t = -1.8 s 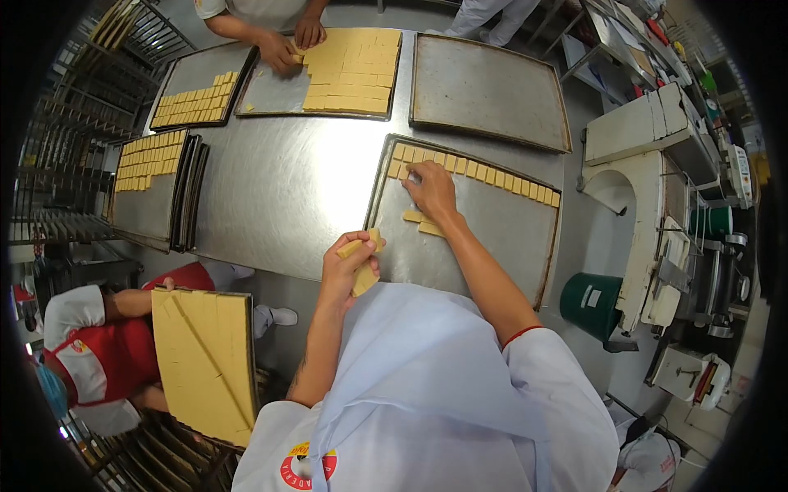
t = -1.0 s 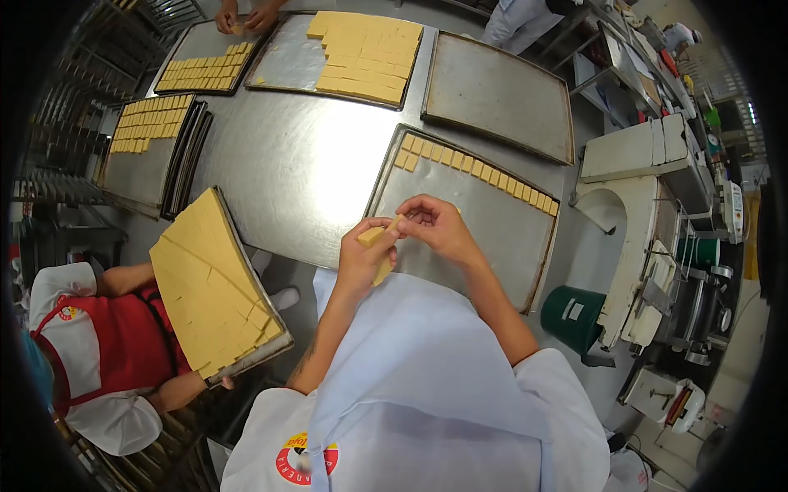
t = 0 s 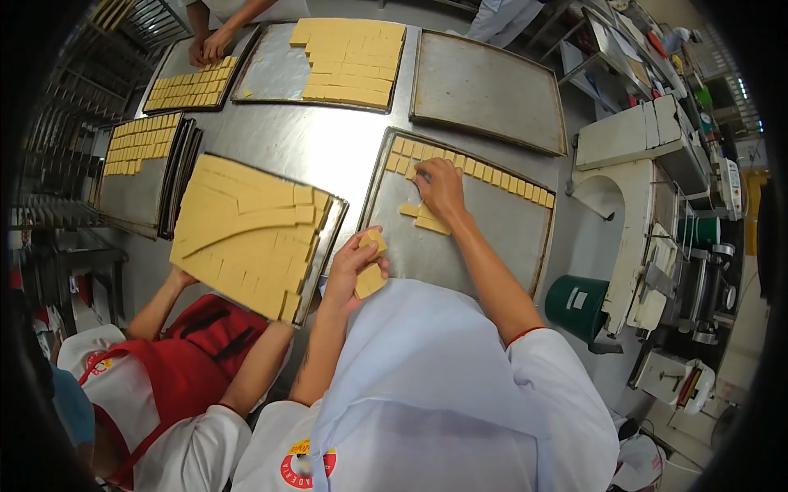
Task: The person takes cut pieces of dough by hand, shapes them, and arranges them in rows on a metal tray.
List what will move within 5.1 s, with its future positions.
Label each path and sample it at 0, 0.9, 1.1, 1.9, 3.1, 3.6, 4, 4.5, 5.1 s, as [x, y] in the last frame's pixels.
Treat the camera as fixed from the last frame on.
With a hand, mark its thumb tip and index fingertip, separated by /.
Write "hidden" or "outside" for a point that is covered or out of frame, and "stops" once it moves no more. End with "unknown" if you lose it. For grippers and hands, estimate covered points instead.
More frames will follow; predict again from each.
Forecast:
handful of yellow dough pieces: [371, 263] [364, 263] [366, 262] [367, 257] [376, 263] [382, 272] [388, 267] [388, 255] [367, 270]
small yellow dough piece: hidden hidden hidden hidden hidden [413, 241] [415, 244] [419, 244] [429, 188]
small yellow dough piece: hidden hidden hidden hidden hidden hidden hidden [410, 242] [377, 241]
left hand: [371, 244]/[378, 229] [365, 240]/[372, 230] [366, 241]/[374, 227] [368, 236]/[372, 223] [384, 249]/[384, 231] [393, 240]/[394, 232] [409, 249]/[403, 239] [410, 250]/[402, 238] [381, 249]/[372, 244]
right hand: [415, 178]/[418, 168] [423, 182]/[425, 174] [418, 180]/[420, 170] [425, 180]/[427, 171] [400, 245]/[397, 231] [423, 233]/[410, 228] [422, 236]/[410, 229] [421, 243]/[414, 227] [436, 192]/[436, 189]

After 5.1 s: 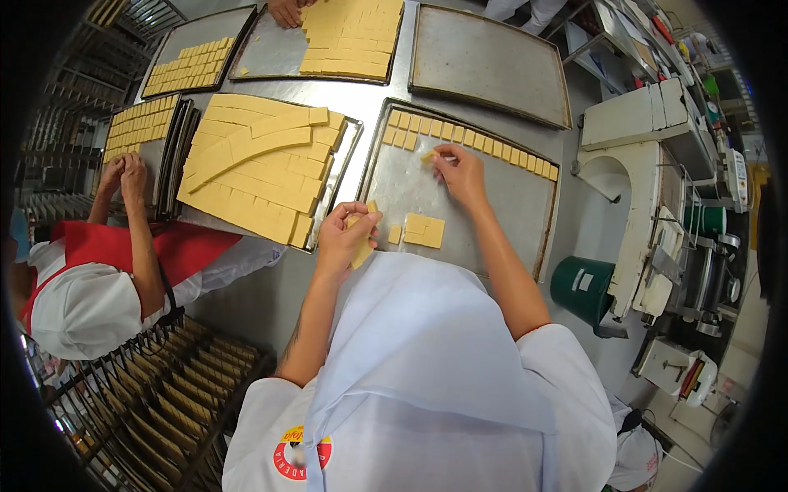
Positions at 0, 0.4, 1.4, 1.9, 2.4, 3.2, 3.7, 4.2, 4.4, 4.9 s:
handful of yellow dough pieces: [362, 237] [365, 239] [371, 231] [380, 232] [372, 234] [364, 230] [373, 228] [383, 235] [385, 238] [372, 234]
small yellow dough piece: [372, 208] [372, 209] [382, 203] [395, 203] [432, 149] stops
small yellow dough piece: hidden hidden hidden hidden hidden hidden hidden [402, 203] [408, 209] [435, 180]
left hand: [376, 215]/[367, 211] [376, 218]/[369, 213] [386, 212]/[379, 207] [391, 206]/[391, 202] [367, 211]/[384, 192] [363, 208]/[365, 188] [377, 208]/[371, 191] [401, 213]/[388, 190] [400, 214]/[391, 193] [375, 208]/[379, 197]
right hand: [435, 160]/[434, 157] [430, 160]/[434, 151] [423, 153]/[427, 145] [409, 188]/[407, 179] [436, 151]/[438, 145] [435, 157]/[436, 145] [432, 158]/[434, 145] [408, 209]/[402, 191] [411, 210]/[402, 190] [444, 179]/[441, 173]

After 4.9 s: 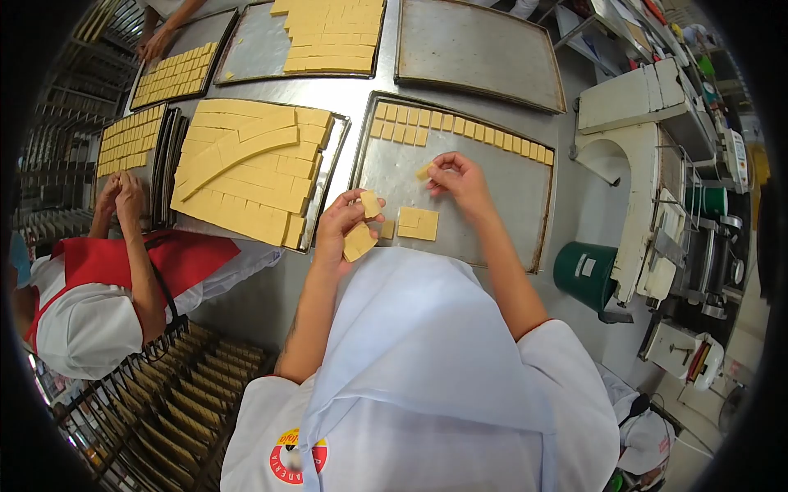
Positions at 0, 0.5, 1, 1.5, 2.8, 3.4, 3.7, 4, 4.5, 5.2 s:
handful of yellow dough pieces: [361, 231] [357, 238] [360, 235] [379, 219] hidden hidden [384, 220] [377, 217] [360, 219] [356, 229]
small yellow dough piece: [424, 172] [431, 141] stops
small yellow dough piece: hidden hidden hidden [397, 210] [393, 208] [397, 204] [395, 208] [409, 201] [427, 194] [458, 162]
left hand: [362, 205]/[367, 193] [362, 209]/[358, 208] [367, 206]/[368, 202] [395, 222]/[390, 211] [390, 205]/[394, 203] [395, 205]/[395, 200] [391, 204]/[390, 201] [377, 198]/[376, 195] [363, 186]/[363, 184] [352, 201]/[363, 197]
right hand: [433, 170]/[430, 164] [436, 142]/[438, 132] [436, 147]/[438, 135] [401, 186]/[394, 203] [402, 206]/[400, 197] [403, 204]/[398, 191] [401, 207]/[396, 193] [411, 198]/[413, 190] [428, 181]/[425, 176] [457, 161]/[460, 152]

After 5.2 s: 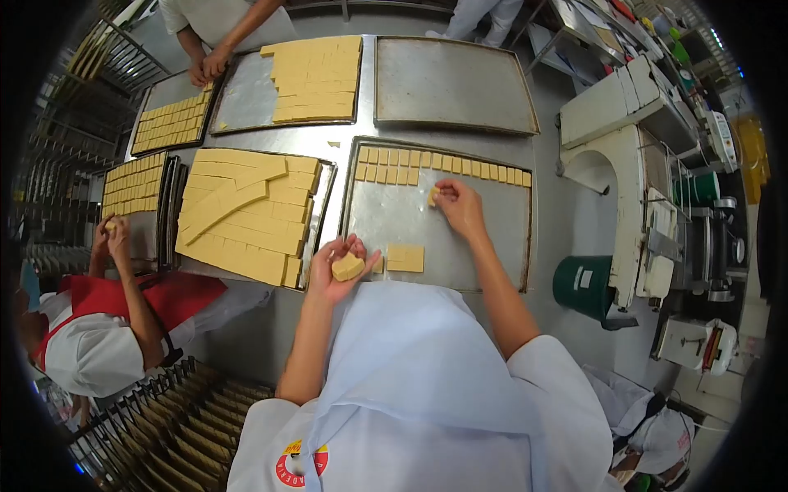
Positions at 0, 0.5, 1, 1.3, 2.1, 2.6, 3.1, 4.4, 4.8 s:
handful of yellow dough pieces: [347, 266] [343, 268] [348, 260] [357, 249] [359, 246] [364, 249] [365, 253] [354, 259] [355, 258]
small yellow dough piece: [433, 197] [423, 179] stops
small yellow dough piece: hidden hidden hidden hidden [388, 239] [390, 241] [400, 240] [432, 180] [431, 179]
small yellow dough piece: hidden hidden hidden hidden hidden hidden [383, 238] [365, 245] [366, 242]
left hand: [342, 241]/[351, 236] [341, 255]/[355, 249] [343, 252]/[353, 239] [365, 250]/[358, 229] [379, 241]/[375, 231] [388, 247]/[379, 241] [382, 248]/[376, 239] [364, 252]/[358, 246] [365, 250]/[361, 243]
right hand: [436, 195]/[439, 187] [426, 183]/[429, 172] [425, 184]/[428, 172] [422, 192]/[423, 180] [393, 229]/[380, 226] [395, 237]/[388, 226] [408, 231]/[394, 220] [436, 185]/[438, 176] [435, 181]/[437, 172]

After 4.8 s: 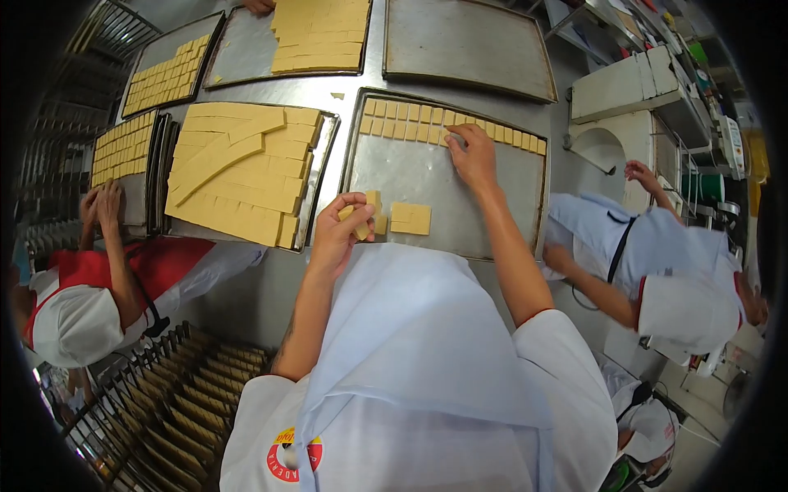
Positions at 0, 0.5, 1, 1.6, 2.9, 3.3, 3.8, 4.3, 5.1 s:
handful of yellow dough pieces: [358, 218] [362, 214] [356, 211] [361, 216] [354, 223] [358, 224] [357, 212] [364, 203] [363, 208]
small yellow dough piece: [372, 200] [383, 195] [379, 195] [378, 193] [456, 144] stops
left hand: [370, 208]/[366, 201] [383, 203]/[376, 198] [377, 201]/[372, 198] [374, 199]/[371, 196] [360, 205]/[366, 208] [360, 202]/[366, 206] [353, 210]/[364, 188] [380, 202]/[378, 185] [385, 207]/[373, 193]
right hand: [448, 139]/[450, 129] [392, 195]/[388, 183] [391, 196]/[388, 185] [397, 199]/[400, 191] [459, 141]/[464, 133] [458, 147]/[463, 135] [459, 146]/[461, 134] [389, 198]/[386, 182] [394, 199]/[385, 182]

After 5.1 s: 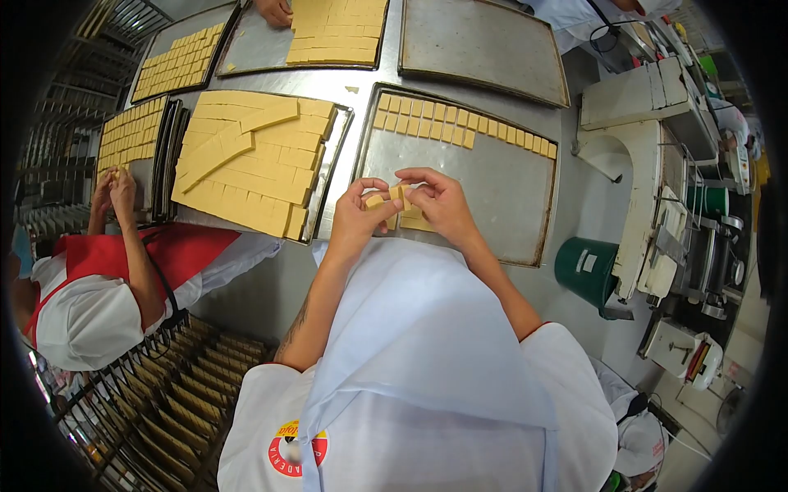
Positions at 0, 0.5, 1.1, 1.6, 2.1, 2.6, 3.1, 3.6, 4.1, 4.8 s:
handful of yellow dough pieces: [376, 202] [363, 201] [364, 208] [366, 208] [400, 207] [371, 213] [368, 208] [376, 204] [400, 201] [404, 200]
small yellow dough piece: [396, 194] [461, 188] [480, 150] [479, 144] stops
small yellow dough piece: hidden hidden hidden hidden [422, 206] [493, 150] stops
left hand: [399, 202]/[386, 187] [380, 203]/[375, 188] [381, 211]/[377, 197] [385, 209]/[381, 195] [424, 217]/[416, 183] [392, 209]/[390, 197] [381, 196]/[385, 190] [383, 211]/[380, 183] [402, 209]/[398, 182] [403, 208]/[393, 181]
right hand: [407, 194]/[399, 177] [461, 173]/[461, 171] [484, 157]/[489, 146] [484, 150]/[486, 139] [426, 204]/[421, 191] [492, 149]/[494, 141] [492, 155]/[494, 142] [490, 152]/[491, 142] [410, 205]/[407, 188] [412, 204]/[406, 183]

